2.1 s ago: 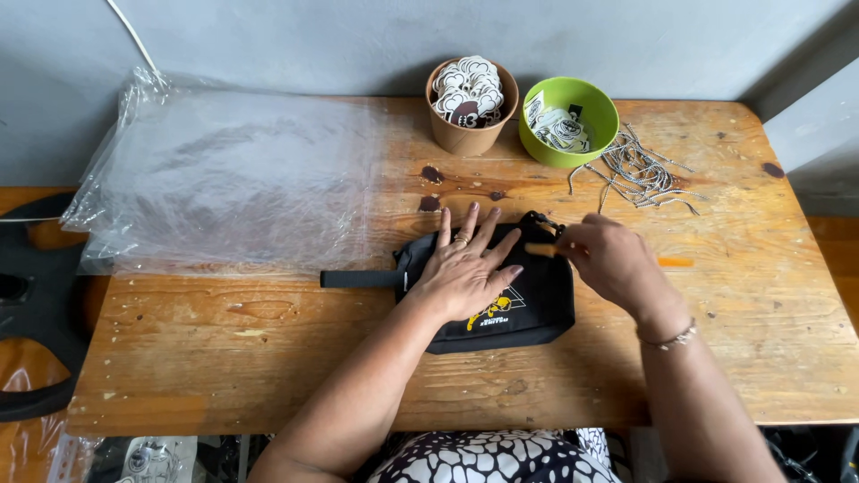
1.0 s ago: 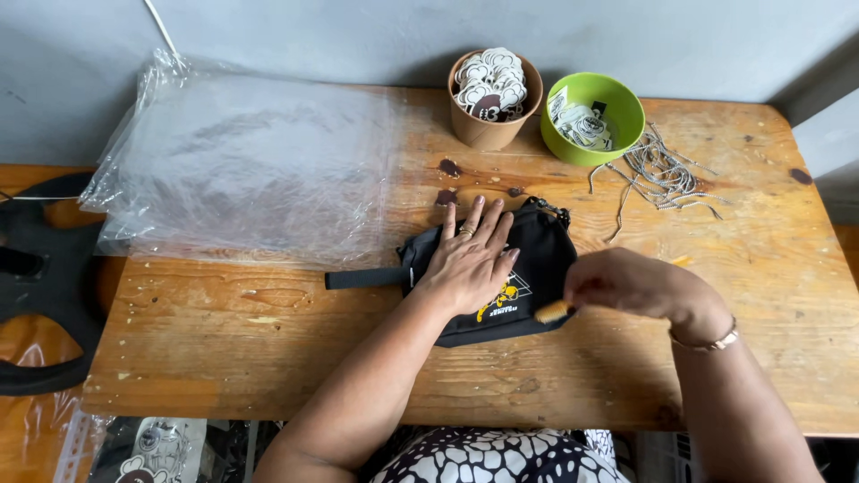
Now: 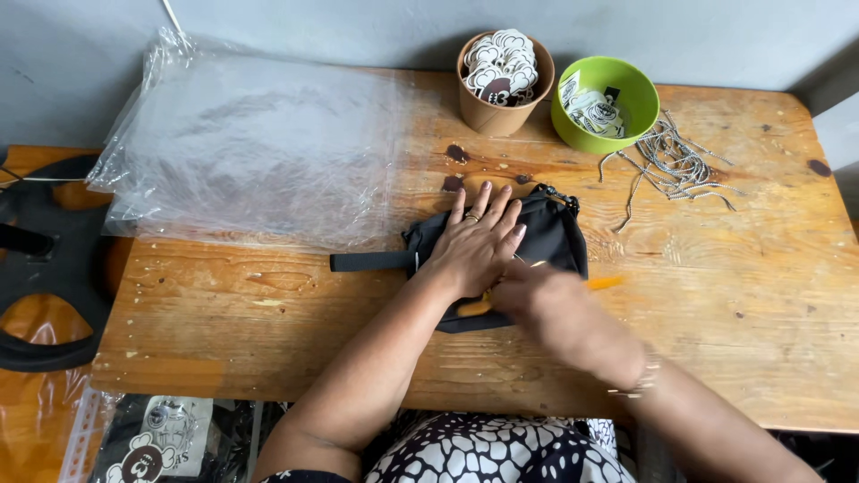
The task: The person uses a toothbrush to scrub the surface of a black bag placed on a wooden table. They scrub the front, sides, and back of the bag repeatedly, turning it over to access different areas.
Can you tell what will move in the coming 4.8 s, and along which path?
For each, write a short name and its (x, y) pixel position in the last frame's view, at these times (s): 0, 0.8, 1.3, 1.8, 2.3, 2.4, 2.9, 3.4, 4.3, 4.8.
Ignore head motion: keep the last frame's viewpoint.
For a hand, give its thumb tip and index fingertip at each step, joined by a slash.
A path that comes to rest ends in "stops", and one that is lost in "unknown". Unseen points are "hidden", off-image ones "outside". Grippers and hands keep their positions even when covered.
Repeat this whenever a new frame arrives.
black fabric pouch bag: (499, 262) (504, 265) (509, 267) (508, 266) (507, 267) (509, 269) (539, 222) (540, 252) (529, 254) (529, 254)
orange toothbrush: (517, 299) (672, 229) (568, 228) (564, 236) (588, 206) (590, 202) (683, 185) (645, 217) (545, 255) (547, 224)
left hand: (525, 232)/(517, 206) (527, 251)/(513, 201) (541, 290)/(503, 166) (543, 294)/(498, 161) (520, 232)/(496, 191) (482, 231)/(450, 201) (488, 206)/(461, 196) (523, 269)/(488, 247) (520, 300)/(477, 185) (496, 247)/(478, 185)
right hand: (502, 309)/(483, 312) (659, 229)/(656, 216) (556, 231)/(546, 218) (523, 233)/(522, 229) (560, 226)/(582, 205) (573, 223)/(583, 214) (636, 198)/(648, 159) (653, 238)/(636, 225) (540, 261)/(535, 251) (548, 227)/(544, 219)

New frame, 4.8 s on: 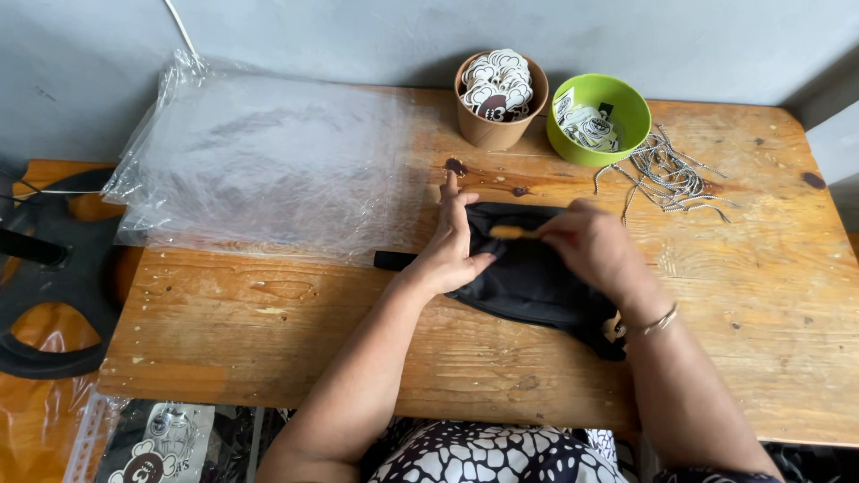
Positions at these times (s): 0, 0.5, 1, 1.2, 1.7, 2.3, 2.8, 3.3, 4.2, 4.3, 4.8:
black fabric pouch bag: (526, 266) (531, 261) (530, 260) (529, 257) (529, 252) (521, 262) (522, 256) (523, 254) (505, 258) stops
orange toothbrush: (544, 236) (575, 220) (589, 228) (587, 226) (588, 220) (486, 194) (501, 173) (504, 162) (472, 172) (474, 170) (521, 204)
left hand: (494, 259)/(476, 198) (476, 251)/(482, 204) (475, 229)/(451, 228) (461, 212)/(449, 222) (466, 225)/(450, 201) (470, 224)/(448, 203) (473, 238)/(452, 232) (473, 236)/(451, 243) (464, 218)/(453, 230) (456, 220)/(445, 217) (496, 236)/(485, 204)
right hand: (545, 239)/(542, 232) (577, 224)/(581, 214) (570, 239)/(599, 218) (568, 239)/(596, 216) (576, 229)/(597, 213) (471, 212)/(464, 189) (481, 194)/(481, 180) (492, 177)/(492, 177) (465, 186)/(466, 181) (465, 180)/(469, 176) (530, 219)/(519, 199)

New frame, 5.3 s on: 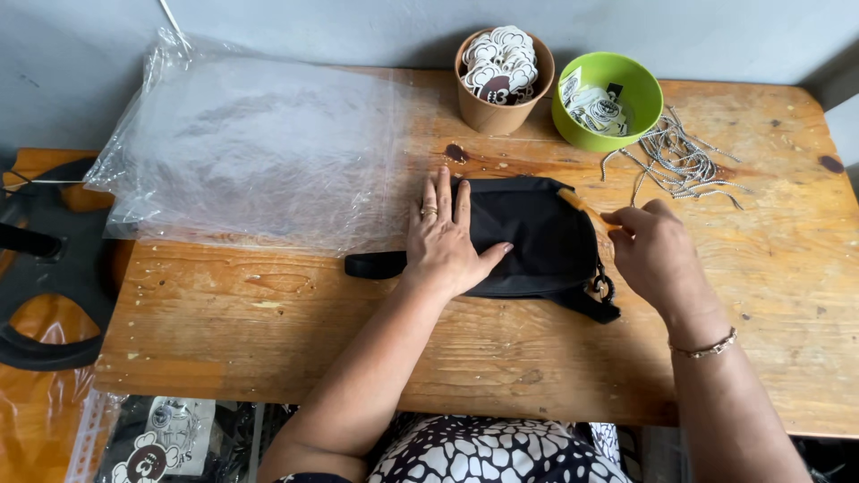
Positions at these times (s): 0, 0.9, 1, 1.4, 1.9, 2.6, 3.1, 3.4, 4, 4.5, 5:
orange toothbrush: (601, 219) (497, 219) (529, 202) (512, 221) (551, 210) (528, 210) (599, 187) (497, 243) (572, 212) (638, 189) (613, 184)
left hand: (510, 242)/(462, 180) (513, 262)/(443, 178) (513, 258)/(445, 178) (516, 253)/(444, 175) (433, 181)/(453, 172) (435, 183)/(460, 168) (488, 200)/(467, 181) (488, 216)/(475, 183) (509, 253)/(447, 163) (508, 252)/(428, 169) (505, 254)/(431, 170)
right hand: (616, 233)/(607, 219) (514, 227)/(497, 223) (544, 215)/(529, 206) (532, 233)/(507, 217) (568, 220)/(558, 208) (540, 220)/(531, 209) (583, 200)/(597, 208) (492, 255)/(511, 205) (567, 234)/(590, 178) (642, 204)/(636, 185) (621, 198)/(614, 181)

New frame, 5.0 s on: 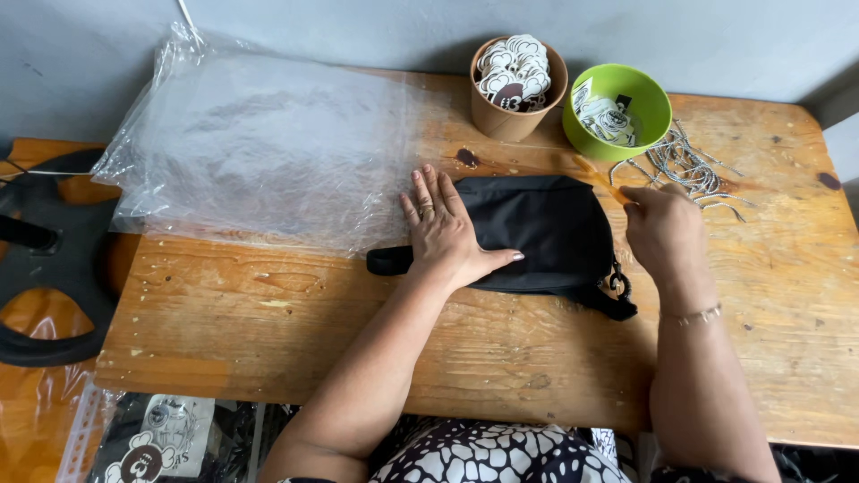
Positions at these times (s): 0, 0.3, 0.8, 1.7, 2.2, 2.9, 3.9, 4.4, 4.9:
orange toothbrush: (620, 193) (557, 211) (611, 221) (585, 201) (613, 199) (559, 203) (611, 208) (562, 214) (567, 222)
left hand: (515, 259)/(443, 174) (515, 258)/(469, 172) (524, 253)/(474, 184) (518, 263)/(461, 181) (521, 263)/(464, 180) (522, 266)/(467, 179) (523, 265)/(466, 183) (521, 264)/(466, 183) (534, 250)/(476, 182)
right hand: (627, 208)/(622, 191) (580, 223)/(561, 212) (642, 235)/(625, 223) (603, 217)/(592, 201) (617, 211)/(606, 198) (577, 221)/(563, 206) (614, 219)/(606, 199) (585, 237)/(569, 219) (593, 236)/(580, 220)

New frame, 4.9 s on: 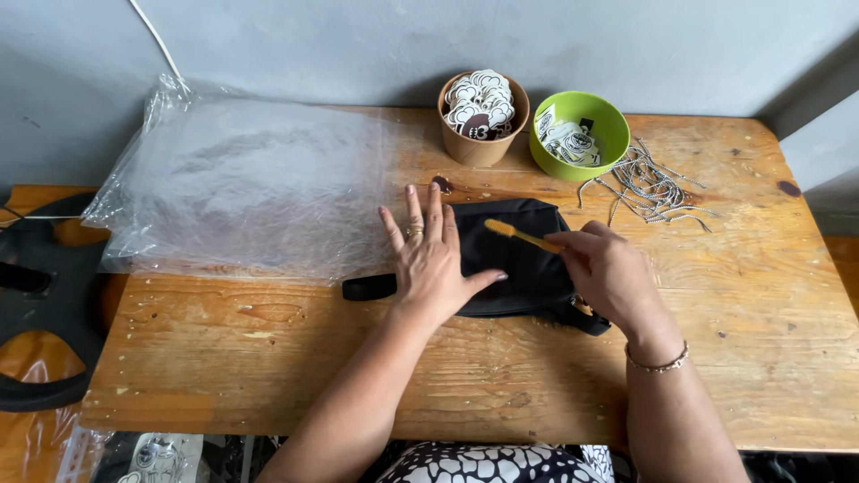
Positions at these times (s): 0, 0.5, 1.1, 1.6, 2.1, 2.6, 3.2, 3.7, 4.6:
orange toothbrush: (537, 241) (497, 235) (510, 221) (528, 219) (466, 237) (526, 221) (614, 239) (581, 250) (559, 269)
left hand: (504, 270)/(447, 208) (526, 289)/(508, 243) (517, 281)/(508, 241) (525, 290)/(464, 226) (516, 283)/(507, 239) (525, 291)/(473, 227) (529, 288)/(468, 212) (486, 240)/(473, 218) (495, 242)/(473, 224)
right hand: (562, 254)/(549, 239) (522, 244)/(501, 235) (540, 238)/(511, 225) (555, 236)/(530, 227) (495, 250)/(477, 241) (548, 237)/(529, 229) (638, 244)/(611, 231) (624, 253)/(601, 249) (593, 271)/(573, 261)

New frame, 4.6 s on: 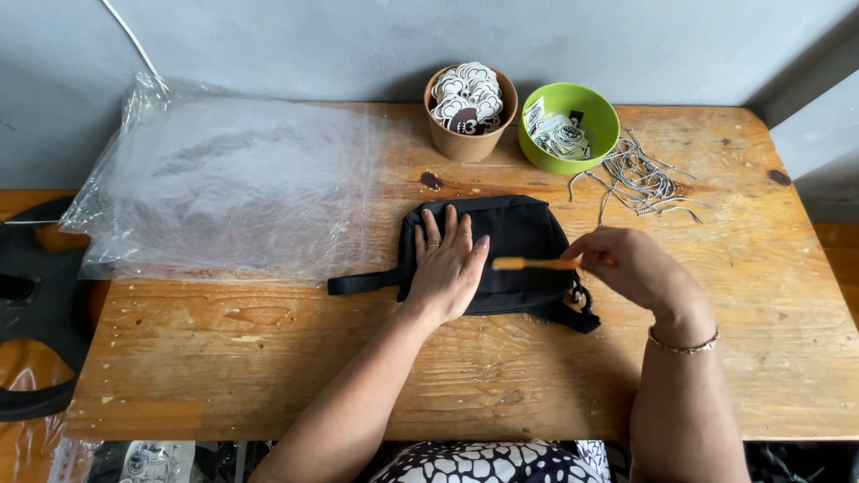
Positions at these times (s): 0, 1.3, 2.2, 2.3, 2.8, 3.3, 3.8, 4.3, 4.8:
orange toothbrush: (553, 264) (515, 250) (518, 230) (550, 220) (504, 225) (457, 246) (500, 191) (514, 218) (580, 217)
left hand: (487, 238)/(465, 220) (445, 222)/(444, 200) (472, 239)/(451, 197) (489, 247)/(469, 209) (506, 269)/(495, 234) (510, 273)/(509, 250) (509, 270)/(508, 241) (508, 271)/(473, 227) (514, 273)/(468, 230)
right hand: (587, 266)/(566, 256) (542, 253)/(528, 246) (546, 240)/(532, 235) (576, 229)/(562, 221) (526, 240)/(518, 225) (484, 244)/(473, 244) (508, 200)/(497, 194) (540, 231)/(528, 224) (581, 226)/(572, 215)

